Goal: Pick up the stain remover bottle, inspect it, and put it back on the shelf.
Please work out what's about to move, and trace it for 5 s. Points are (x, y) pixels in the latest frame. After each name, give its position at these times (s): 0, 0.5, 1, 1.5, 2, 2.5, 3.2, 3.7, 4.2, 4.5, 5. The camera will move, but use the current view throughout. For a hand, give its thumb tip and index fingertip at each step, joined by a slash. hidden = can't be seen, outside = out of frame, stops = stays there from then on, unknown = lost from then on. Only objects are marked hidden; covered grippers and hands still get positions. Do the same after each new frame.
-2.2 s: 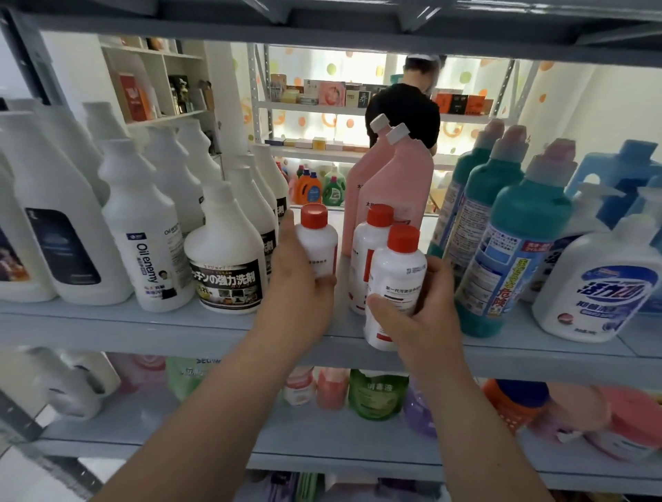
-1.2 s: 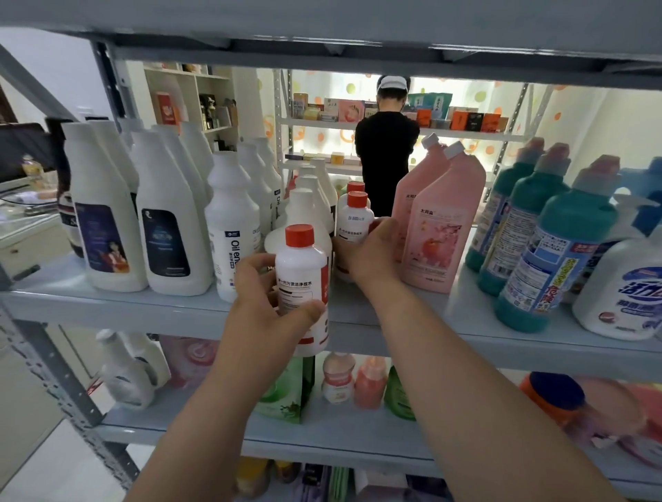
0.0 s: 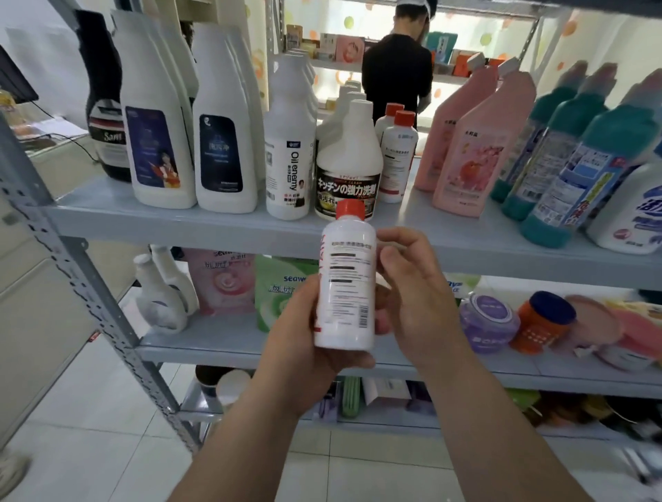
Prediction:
white stain remover bottle with red cap: (346, 279) (344, 250) (380, 240) (372, 239) (371, 233) (384, 233) (435, 197) (409, 180) (405, 176) stops
left hand: (335, 275)/(371, 282) (348, 259)/(334, 244) (380, 266)/(364, 234) (352, 266)/(383, 271) (353, 281)/(345, 251) (384, 293)/(357, 250) (386, 228)/(405, 207) (364, 254)/(357, 233) (355, 264)/(357, 229) (386, 277)/(389, 241) (427, 277)/(430, 244)
right hand: (378, 253)/(375, 243) (354, 256)/(357, 225) (392, 221)/(370, 219) (392, 224)/(377, 212) (394, 216)/(371, 215) (403, 233)/(381, 205) (419, 206)/(423, 184) (391, 185)/(413, 164) (385, 202)/(401, 183) (437, 223)/(450, 206) (453, 175)/(482, 168)

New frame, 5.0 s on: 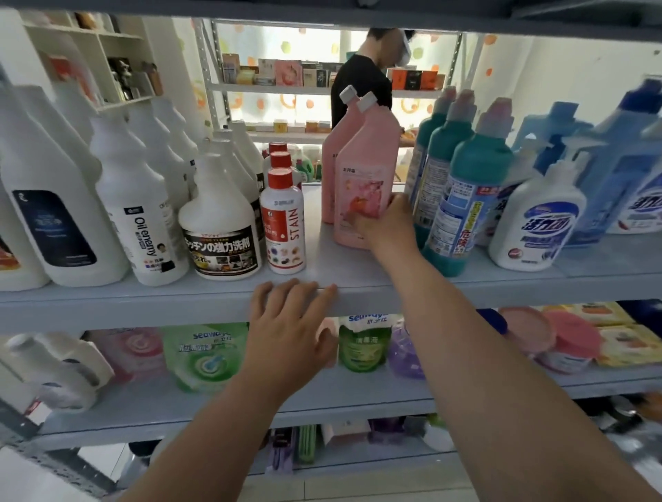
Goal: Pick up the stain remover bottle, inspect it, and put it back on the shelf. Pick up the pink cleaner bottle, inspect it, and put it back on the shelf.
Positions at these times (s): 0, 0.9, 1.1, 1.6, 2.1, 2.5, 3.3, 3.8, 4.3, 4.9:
pink angled-neck cleaner bottle: (365, 178) (358, 357) (365, 384) outside outside outside outside outside outside (516, 306)
left hand: (322, 327)/(324, 290) (338, 414)/(324, 357) outside/(350, 373) outside outside outside outside outside outside (446, 351)/(476, 303)
right hand: (344, 211)/(377, 199) (348, 380)/(359, 337) (384, 386)/(359, 357) (457, 445)/(432, 435) (599, 471)/(510, 459) outside/(591, 469) outside/(621, 481) outside/(584, 501) (616, 482)/(602, 429) (495, 338)/(530, 242)

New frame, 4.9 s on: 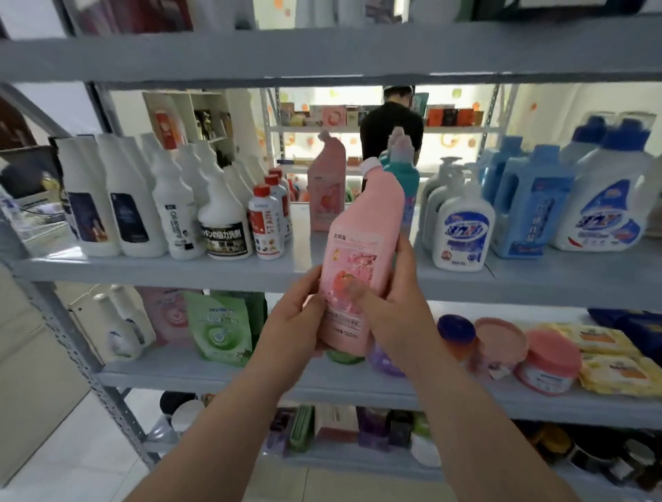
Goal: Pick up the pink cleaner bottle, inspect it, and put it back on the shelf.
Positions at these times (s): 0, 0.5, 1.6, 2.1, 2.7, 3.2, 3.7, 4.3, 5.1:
pink angled-neck cleaner bottle: (359, 261) (342, 199) (349, 191) (340, 182) stops
pink angled-neck cleaner bottle: (327, 186) (328, 178) (324, 211) (309, 219) (305, 225) (304, 224) (316, 327) (342, 406) (266, 399)
left hand: (322, 291)/(339, 260) (324, 192)/(334, 180) (319, 190)/(310, 173) (298, 216)/(286, 201) (294, 214)/(281, 205) (296, 248)/(286, 231) (284, 326)/(303, 347) (305, 396)/(329, 412) (201, 394)/(230, 416)
right hand: (340, 278)/(382, 225) (326, 220)/(354, 179) (341, 219)/(361, 181) (332, 197)/(347, 187) (335, 196)/(347, 183) (321, 207)/(318, 197) (334, 306)/(319, 296) (329, 372)/(333, 368) (186, 391)/(228, 367)

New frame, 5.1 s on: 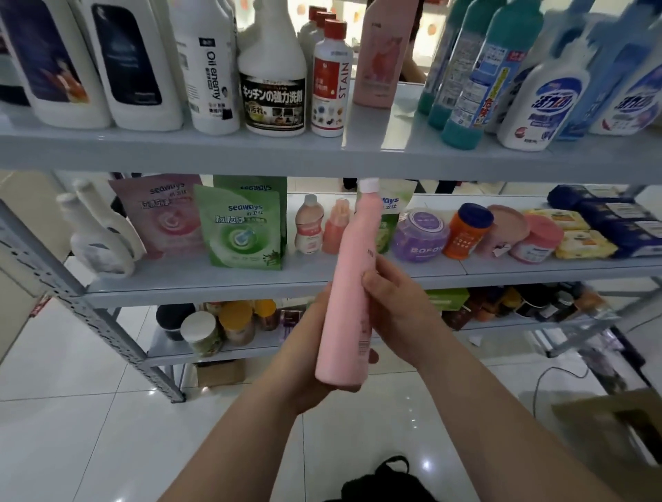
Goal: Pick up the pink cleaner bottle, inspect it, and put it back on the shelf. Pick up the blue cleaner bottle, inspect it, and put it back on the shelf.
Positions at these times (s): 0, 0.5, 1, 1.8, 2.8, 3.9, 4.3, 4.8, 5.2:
pink angled-neck cleaner bottle: (351, 290) (343, 276) (313, 279) (362, 270) (392, 125) (398, 47) (387, 51) (391, 51) (391, 61)
left hand: (337, 284)/(368, 302) (333, 295)/(354, 303) (342, 308)/(367, 309) (374, 322)/(351, 277) (387, 176)/(375, 137) (404, 96)/(369, 62) (382, 112)/(361, 88) (376, 101)/(359, 87) (403, 131)/(380, 127)
right hand: (355, 277)/(343, 256) (369, 242)/(356, 218) (343, 258)/(330, 228) (376, 258)/(334, 269) (402, 156)/(419, 103) (452, 109)/(493, 75) (451, 111)/(485, 81) (452, 110)/(486, 80) (462, 105)/(494, 74)

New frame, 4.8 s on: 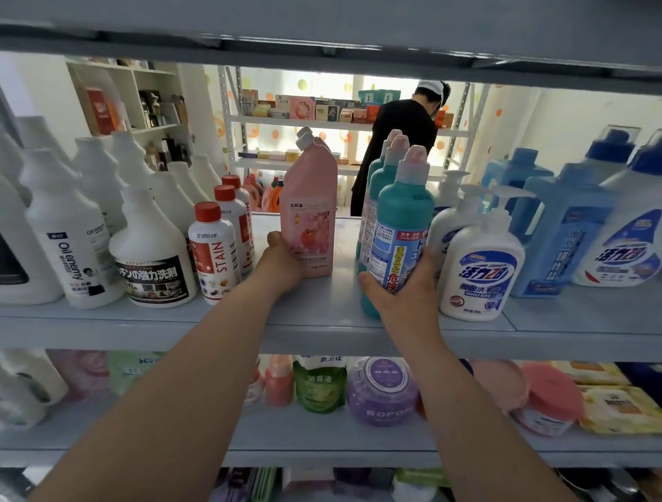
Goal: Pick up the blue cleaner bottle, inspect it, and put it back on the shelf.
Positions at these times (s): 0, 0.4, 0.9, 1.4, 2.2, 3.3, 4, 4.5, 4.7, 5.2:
teal-blue cleaner bottle with pink cap: (398, 238) (399, 244) (289, 401) outside outside outside (338, 468) (387, 333) (369, 263) (308, 230)
teal-blue cleaner bottle with pink cap: (378, 202) (378, 202) (378, 202) (378, 202) (378, 202) (378, 202) (378, 202) (378, 202) (378, 202) (387, 216)
left hand: (295, 256)/(281, 240) (314, 294)/(295, 285) (296, 478)/(275, 407) outside outside/(364, 492) outside (320, 468)/(353, 470) (410, 391)/(389, 348) (388, 327)/(361, 284) (328, 269)/(305, 240)
right hand: (361, 278)/(399, 246) (360, 281)/(397, 246) (292, 413)/(293, 380) outside (384, 468)/(361, 465) (448, 496)/outside (361, 476)/(366, 390) (407, 360)/(408, 287) (389, 293)/(394, 242) (361, 248)/(400, 213)

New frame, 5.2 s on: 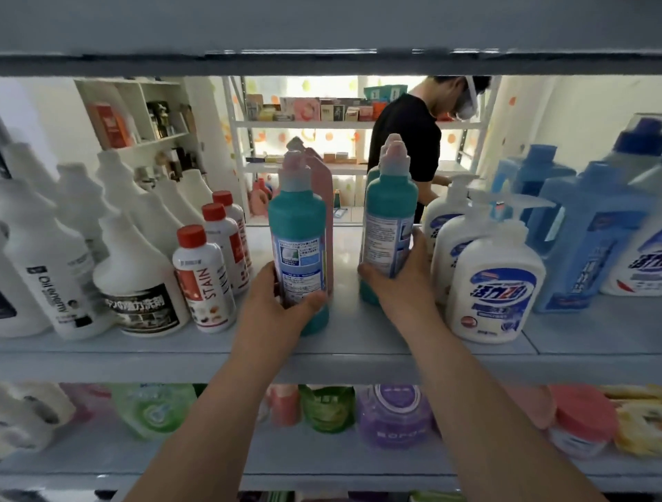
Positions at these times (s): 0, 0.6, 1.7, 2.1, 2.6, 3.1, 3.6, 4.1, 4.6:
teal-blue cleaner bottle with pink cap: (389, 228) (383, 248) (394, 499) outside outside outside (324, 465) (404, 371) (438, 279)
left hand: (323, 292)/(297, 261) (308, 301)/(279, 256) outside outside outside outside outside (351, 474)/(348, 407) (390, 244)/(361, 212)
right hand: (361, 265)/(403, 224) (350, 294)/(382, 251) outside/(378, 457) (364, 487)/(311, 488) outside/(299, 470) (315, 486)/(299, 457) outside/(304, 469) (362, 385)/(390, 347) (411, 286)/(452, 245)

